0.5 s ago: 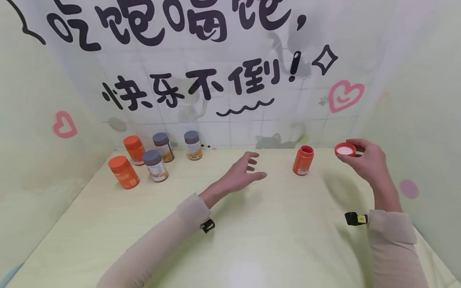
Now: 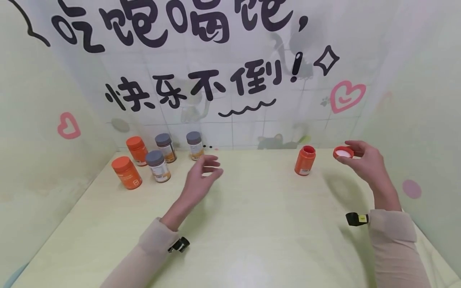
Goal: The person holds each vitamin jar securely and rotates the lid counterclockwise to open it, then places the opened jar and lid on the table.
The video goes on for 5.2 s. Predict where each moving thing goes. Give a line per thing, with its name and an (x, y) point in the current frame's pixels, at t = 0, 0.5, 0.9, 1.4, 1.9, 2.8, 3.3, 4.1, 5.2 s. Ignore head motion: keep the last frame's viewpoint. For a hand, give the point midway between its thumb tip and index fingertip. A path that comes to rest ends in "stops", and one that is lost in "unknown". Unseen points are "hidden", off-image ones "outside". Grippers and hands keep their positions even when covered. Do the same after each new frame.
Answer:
orange jar lid: (344, 153) (331, 156) (324, 162) (320, 169) stops
gray vitamin jar with white label: (160, 170) (160, 170) (160, 170) (160, 170) (160, 170) (161, 170) (161, 170) (176, 164) (218, 176)
gray jar lid with orange inside: (155, 158) (155, 158) (155, 158) (155, 158) (155, 158) (155, 157) (155, 158) (175, 146) (226, 164)
left hand: (213, 163) (165, 144) (144, 141) (143, 144) (145, 147) (152, 161) (153, 161) (172, 150) (220, 177)
right hand: (334, 148) (322, 154) (316, 161) (312, 168) (314, 168) (317, 150) (307, 147) (286, 152) (270, 161)

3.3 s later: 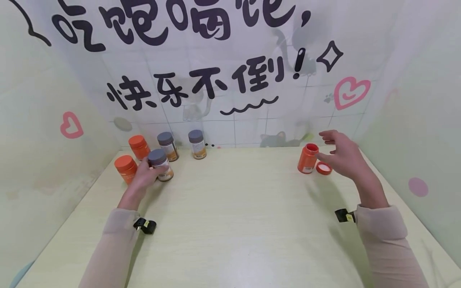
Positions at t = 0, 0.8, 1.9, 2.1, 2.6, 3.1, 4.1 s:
gray vitamin jar with white label: (163, 169) (178, 163) (220, 175) (227, 177) (244, 183) (250, 189) (251, 189)
gray jar lid with orange inside: (157, 157) (177, 145) (228, 163) (236, 167) (254, 174) (261, 180) (263, 179)
left hand: (155, 160) (174, 149) (223, 176) (228, 179) (243, 185) (246, 189) (246, 184)
right hand: (310, 145) (289, 150) (272, 160) (266, 163) (255, 169) (250, 181) (253, 183)

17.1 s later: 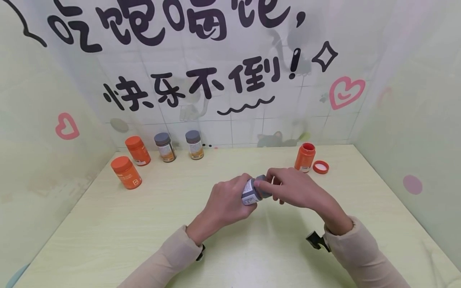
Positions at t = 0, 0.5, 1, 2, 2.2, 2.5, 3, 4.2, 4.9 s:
gray vitamin jar with white label: (249, 192) (248, 191) (248, 192) (247, 192) (248, 192) (249, 192) (248, 191) (254, 170) (263, 159)
gray jar lid with orange inside: (263, 186) (263, 184) (262, 185) (262, 185) (262, 185) (263, 186) (262, 183) (298, 155) (304, 152)
left hand: (245, 193) (245, 193) (245, 193) (245, 193) (245, 193) (245, 193) (245, 192) (255, 163) (261, 152)
right hand: (255, 188) (253, 186) (252, 185) (252, 184) (252, 184) (251, 181) (251, 184) (289, 154) (293, 151)

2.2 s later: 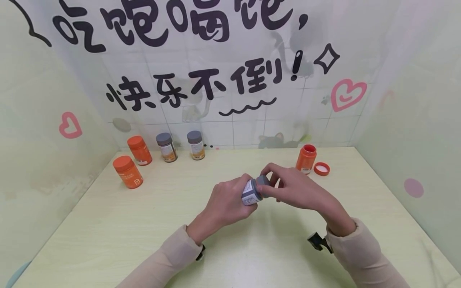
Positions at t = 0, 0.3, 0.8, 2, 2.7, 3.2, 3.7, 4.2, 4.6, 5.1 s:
gray vitamin jar with white label: (249, 193) (250, 193) (249, 192) (255, 170) (264, 160) stops
gray jar lid with orange inside: (263, 186) (264, 187) (264, 184) (300, 156) (305, 153) (305, 155) (297, 157) (288, 163) (283, 164) (281, 165)
left hand: (246, 194) (246, 193) (246, 193) (256, 164) (262, 153) (264, 155) (239, 159) (195, 158) (147, 143) (109, 149)
right hand: (253, 185) (252, 182) (252, 185) (290, 155) (295, 152) (295, 153) (288, 155) (278, 161) (273, 162) (273, 163)

